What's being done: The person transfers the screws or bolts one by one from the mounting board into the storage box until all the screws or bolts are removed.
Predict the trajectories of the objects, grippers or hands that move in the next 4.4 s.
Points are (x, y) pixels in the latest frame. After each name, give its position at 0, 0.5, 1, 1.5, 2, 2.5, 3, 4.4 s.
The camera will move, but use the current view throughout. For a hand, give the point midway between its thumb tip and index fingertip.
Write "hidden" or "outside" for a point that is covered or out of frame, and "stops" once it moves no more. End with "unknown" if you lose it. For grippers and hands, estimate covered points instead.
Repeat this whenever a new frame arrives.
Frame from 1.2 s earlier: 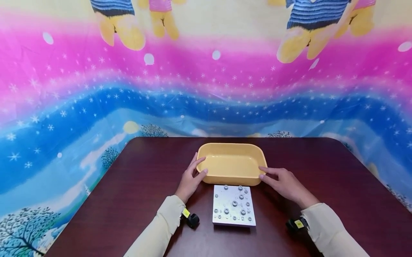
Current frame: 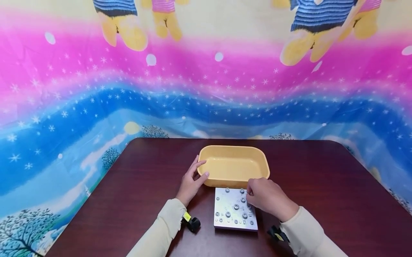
small silver bolt: (248, 194) (248, 194) (248, 194) (246, 193) (245, 190) (243, 176) (239, 172) (240, 183)
right hand: (251, 197) (252, 197) (250, 197) (249, 193) (248, 188) (246, 173) (241, 170) (241, 165)

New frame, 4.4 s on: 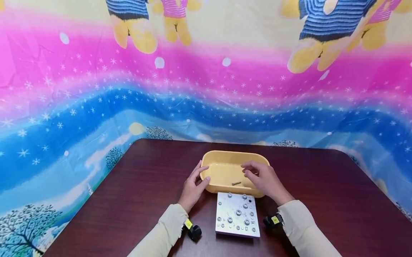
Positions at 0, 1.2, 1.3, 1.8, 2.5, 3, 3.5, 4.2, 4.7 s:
right hand: (245, 170) (257, 217) (258, 216) (257, 217) (256, 218) (257, 215) (256, 215) (255, 213) (252, 205)

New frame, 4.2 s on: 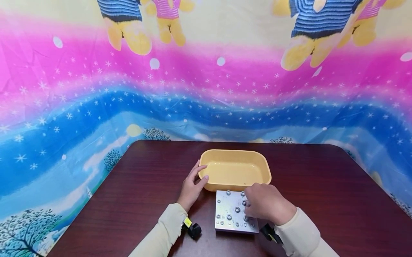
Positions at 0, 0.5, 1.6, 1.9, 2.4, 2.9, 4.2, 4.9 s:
small silver bolt: (249, 208) (247, 203) (242, 174) (240, 175) (239, 178) (239, 179) (238, 178) hidden
right hand: (252, 210) (249, 201) (244, 176) (242, 175) (241, 179) (241, 180) (239, 178) (240, 174)

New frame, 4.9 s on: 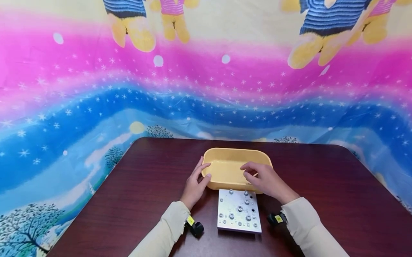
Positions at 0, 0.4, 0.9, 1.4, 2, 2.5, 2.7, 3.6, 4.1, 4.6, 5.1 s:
small silver bolt: (254, 217) (254, 217) (254, 217) (255, 219) (255, 219) (255, 219) (254, 219) (255, 218) (254, 214) (252, 204) (250, 188)
right hand: (244, 173) (251, 190) (261, 218) (263, 228) (263, 228) (262, 227) (263, 226) (262, 222) (260, 216) (257, 203) (255, 187)

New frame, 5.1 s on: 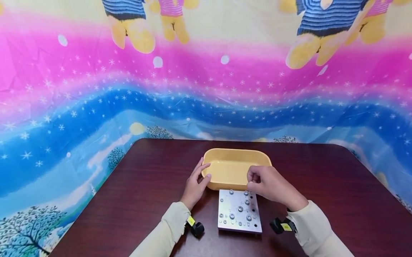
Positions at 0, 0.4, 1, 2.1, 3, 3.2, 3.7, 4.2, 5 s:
small silver bolt: (249, 187) (247, 180) (241, 170) (242, 171) (238, 181) hidden hidden hidden hidden
right hand: (254, 186) (251, 176) (246, 168) (242, 169) (242, 167) (242, 166) (240, 165) (240, 183) (243, 205)

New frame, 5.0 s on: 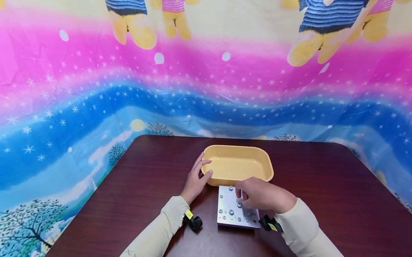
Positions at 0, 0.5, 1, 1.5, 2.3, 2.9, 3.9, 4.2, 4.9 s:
large silver bolt: (239, 205) (240, 204) (240, 204) (239, 204) (239, 203) (238, 202) (235, 195) (235, 191) (237, 178)
right hand: (242, 202) (242, 207) (242, 208) (241, 207) (239, 204) (240, 203) (237, 196) (237, 192) (239, 182)

